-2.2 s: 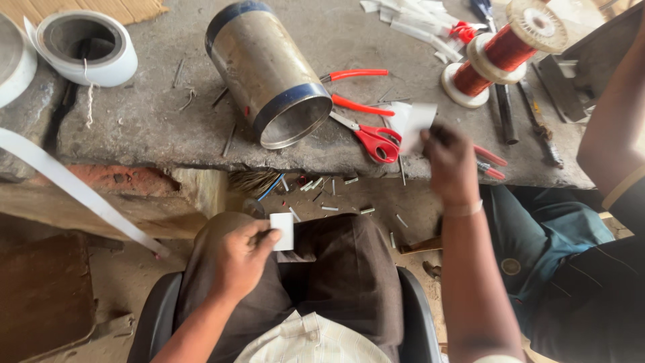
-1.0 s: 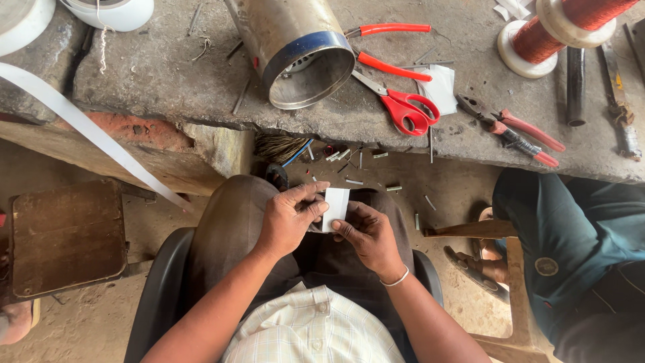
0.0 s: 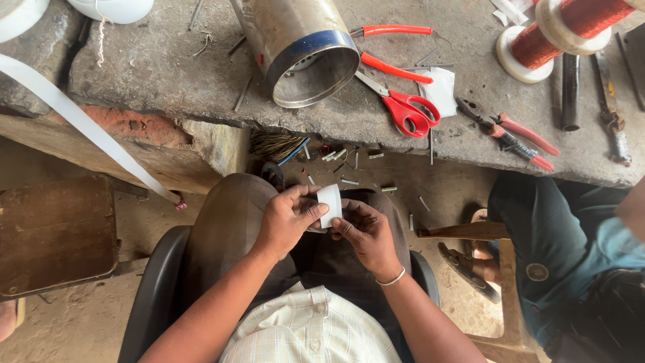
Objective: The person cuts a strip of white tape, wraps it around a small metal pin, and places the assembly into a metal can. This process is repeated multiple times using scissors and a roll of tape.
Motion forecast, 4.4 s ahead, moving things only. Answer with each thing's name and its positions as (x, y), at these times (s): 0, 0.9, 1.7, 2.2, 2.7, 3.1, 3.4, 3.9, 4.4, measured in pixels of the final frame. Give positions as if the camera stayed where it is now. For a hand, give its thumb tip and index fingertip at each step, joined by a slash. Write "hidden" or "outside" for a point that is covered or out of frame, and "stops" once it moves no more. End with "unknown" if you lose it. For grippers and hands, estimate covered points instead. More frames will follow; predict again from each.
red-handled scissors: (401, 106) (399, 107) (348, 253) (348, 253) (346, 252) (347, 252) (348, 253) (356, 247) (455, 156)
white tape strip: (330, 206) (320, 209) (330, 187) (333, 191) (333, 191) (333, 191) (335, 193) (346, 206) (333, 207)
left hand: (324, 207)/(320, 187) (315, 208)/(314, 208) (327, 188)/(329, 177) (332, 193)/(330, 181) (331, 191)/(330, 182) (330, 193)/(330, 183) (333, 194)/(331, 183) (343, 207)/(341, 195) (332, 210)/(334, 196)
right hand: (335, 222)/(333, 206) (411, 121)/(420, 107) (353, 284)/(339, 258) (347, 281)/(336, 259) (348, 277)/(338, 262) (346, 273)/(341, 266) (347, 274)/(340, 265) (355, 270)/(348, 262) (454, 188)/(460, 177)

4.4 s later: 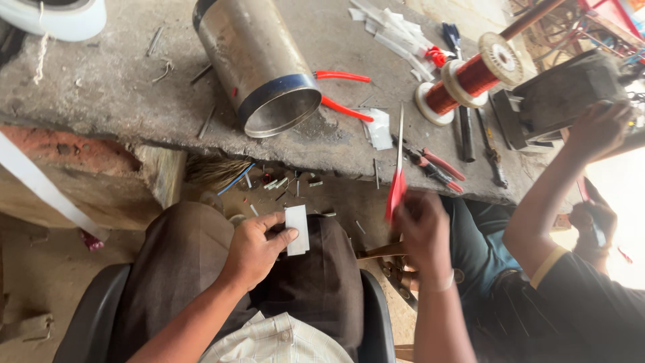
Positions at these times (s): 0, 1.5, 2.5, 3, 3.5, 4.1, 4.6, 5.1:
red-handled scissors: (398, 182) (398, 124) stops
white tape strip: (296, 230) (290, 246) (294, 261) (295, 260) (300, 262) (296, 261) (291, 259) (293, 264)
left hand: (296, 233)/(296, 220) (292, 239)/(283, 210) (292, 244)/(292, 238) (296, 242)/(294, 234) (303, 244)/(301, 238) (297, 244)/(295, 240) (290, 246)/(293, 243) (295, 249)/(297, 246)
right hand: (398, 208)/(401, 199) (297, 247)/(300, 221) (300, 247)/(299, 238) (303, 247)/(300, 236) (305, 246)/(304, 242) stops

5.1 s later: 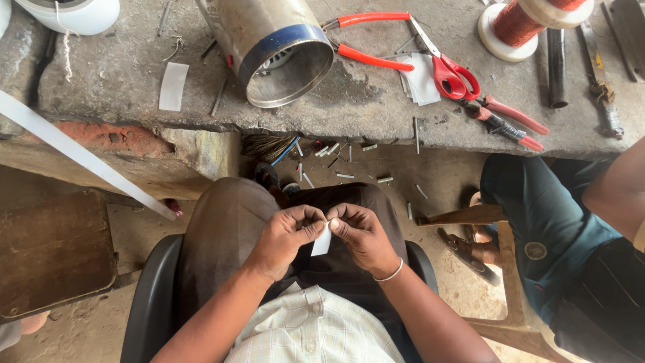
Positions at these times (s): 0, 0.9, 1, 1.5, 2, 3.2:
white tape strip: (321, 240) (323, 234) (328, 233) (318, 230) (335, 235) (313, 237)
left hand: (322, 224)/(324, 222) (321, 224)/(319, 222) (319, 226)/(318, 219) (313, 232)/(311, 223) (304, 243)/(304, 225) (309, 228)/(306, 223)
right hand: (334, 223)/(330, 220) (333, 228)/(333, 227) (331, 225)/(333, 223) (328, 236)/(333, 231) (340, 226)/(342, 224) (332, 235)/(333, 228)

